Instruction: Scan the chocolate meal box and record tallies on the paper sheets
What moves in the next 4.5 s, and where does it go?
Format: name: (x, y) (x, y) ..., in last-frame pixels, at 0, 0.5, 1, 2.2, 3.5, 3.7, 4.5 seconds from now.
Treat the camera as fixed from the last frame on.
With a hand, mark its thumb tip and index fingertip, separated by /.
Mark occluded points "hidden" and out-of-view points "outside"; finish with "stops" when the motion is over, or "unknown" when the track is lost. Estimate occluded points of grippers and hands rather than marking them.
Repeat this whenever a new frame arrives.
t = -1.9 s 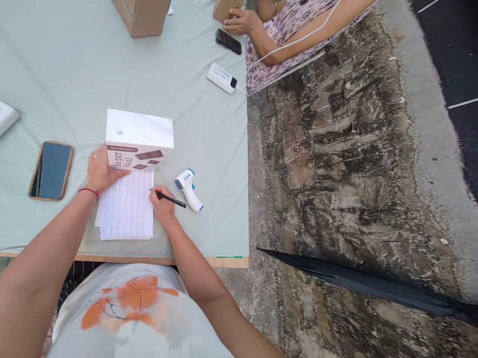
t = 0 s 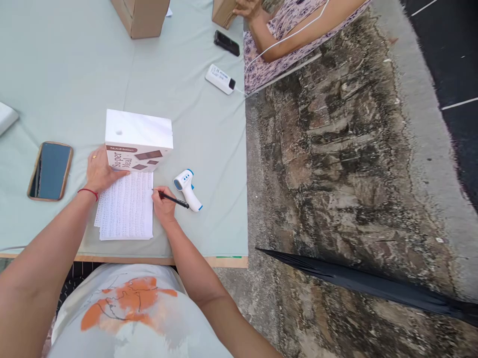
white Super Meal chocolate box: (138, 141) (138, 140) (133, 139) (129, 141) (129, 138) (133, 139) (141, 138)
black pen: (172, 199) (172, 201) (154, 204) (154, 204) (154, 204) (154, 204) (162, 202)
white and blue handheld scanner: (187, 189) (187, 189) (183, 183) (140, 180) (178, 181) (182, 184) (185, 190)
left hand: (130, 171)/(116, 150) (129, 168)/(116, 148) (114, 157)/(106, 146) (113, 157)/(107, 149) (120, 162)/(108, 149) (122, 162)/(111, 148) (127, 165)/(116, 150)
right hand: (156, 191)/(153, 193) (158, 190)/(155, 190) (174, 191)/(176, 180) (132, 178)/(132, 182) (172, 186)/(178, 180) (173, 190)/(181, 181) unknown

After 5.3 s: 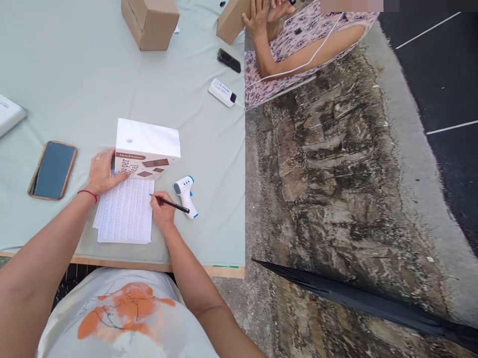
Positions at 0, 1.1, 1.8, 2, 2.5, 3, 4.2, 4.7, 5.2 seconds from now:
white Super Meal chocolate box: (146, 149) (146, 148) (146, 148) (146, 148) (147, 149) hidden (135, 147) (136, 147) (132, 144)
black pen: (171, 204) (170, 203) (170, 203) (170, 203) (170, 203) (163, 214) hidden hidden (157, 225)
white and blue handheld scanner: (186, 196) (186, 196) (186, 196) (186, 196) (186, 196) (186, 196) (142, 188) (142, 187) (165, 190)
right hand: (154, 198)/(152, 198) (154, 198)/(152, 199) (155, 198)/(153, 199) (155, 198)/(153, 200) (156, 198)/(154, 199) (159, 199)/(154, 194) (134, 188)/(135, 190) (135, 186)/(137, 183) (155, 191)/(157, 189)

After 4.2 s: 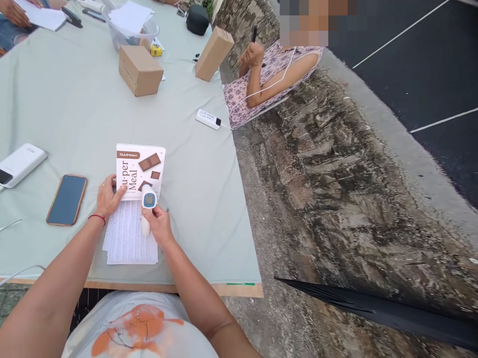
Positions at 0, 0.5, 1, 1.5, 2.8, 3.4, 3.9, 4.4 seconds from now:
white Super Meal chocolate box: (140, 172) (140, 172) (137, 170) (134, 168) (148, 172) stops
black pen: hidden hidden (165, 244) (165, 244) (184, 225) (179, 223) stops
white and blue handheld scanner: (148, 209) (148, 208) (169, 209) (188, 211) stops
left hand: (125, 185)/(118, 176) (126, 185)/(119, 177) (124, 185)/(117, 175) (124, 185)/(115, 174) (137, 202)/(126, 176) stops
right hand: (141, 209)/(142, 211) (142, 208)/(144, 204) (160, 211)/(163, 209) (181, 212)/(184, 206) (171, 219)/(165, 216) (161, 218)/(162, 220) stops

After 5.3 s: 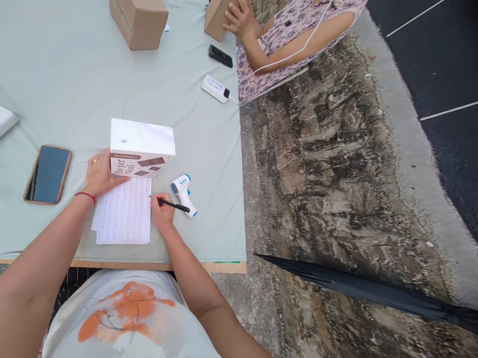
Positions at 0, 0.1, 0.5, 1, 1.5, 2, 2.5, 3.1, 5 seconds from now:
white Super Meal chocolate box: (142, 148) (142, 148) (141, 148) (141, 148) (141, 149) (139, 148) (135, 148) (129, 147) (129, 145)
black pen: (171, 204) (171, 204) (169, 203) (171, 204) (170, 203) (162, 212) (154, 218) stops
white and blue handheld scanner: (183, 194) (183, 194) (183, 194) (183, 194) (183, 194) (183, 194) (180, 189) (144, 183) (180, 186)
right hand: (153, 198)/(154, 200) (154, 197)/(155, 200) (153, 198)/(154, 200) (154, 197)/(155, 200) (154, 197)/(155, 200) (162, 202)/(156, 194) (173, 196)/(181, 186) (138, 186)/(136, 190) (173, 193)/(181, 188)

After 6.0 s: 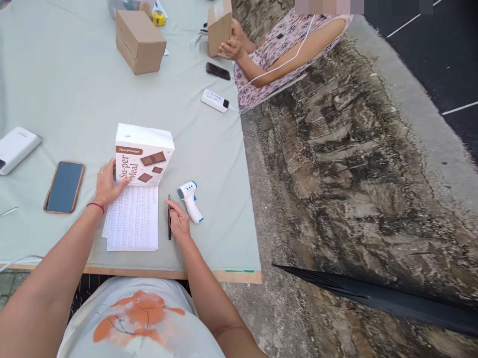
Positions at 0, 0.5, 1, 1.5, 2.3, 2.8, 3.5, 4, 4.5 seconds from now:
black pen: (169, 218) (183, 213) (176, 214) stops
right hand: (170, 211)/(162, 202) (170, 203)/(163, 201) (158, 209)/(156, 208) stops

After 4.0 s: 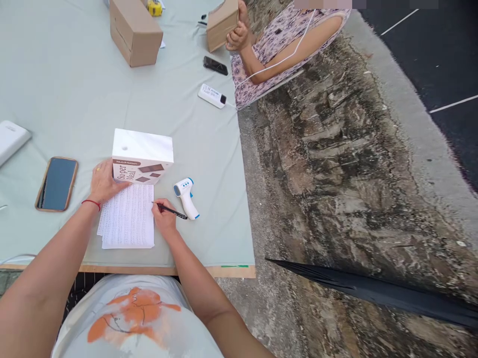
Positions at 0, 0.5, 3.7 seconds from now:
white Super Meal chocolate box: (143, 156) (143, 156) (135, 150)
black pen: (171, 210) (171, 210) (158, 229)
white and blue handheld scanner: (186, 197) (186, 197) (147, 185)
left hand: (129, 182)/(119, 164) (129, 182)/(120, 164) (120, 169)/(116, 161)
right hand: (155, 205)/(154, 205) (156, 205)/(154, 206) (142, 188)/(140, 189)

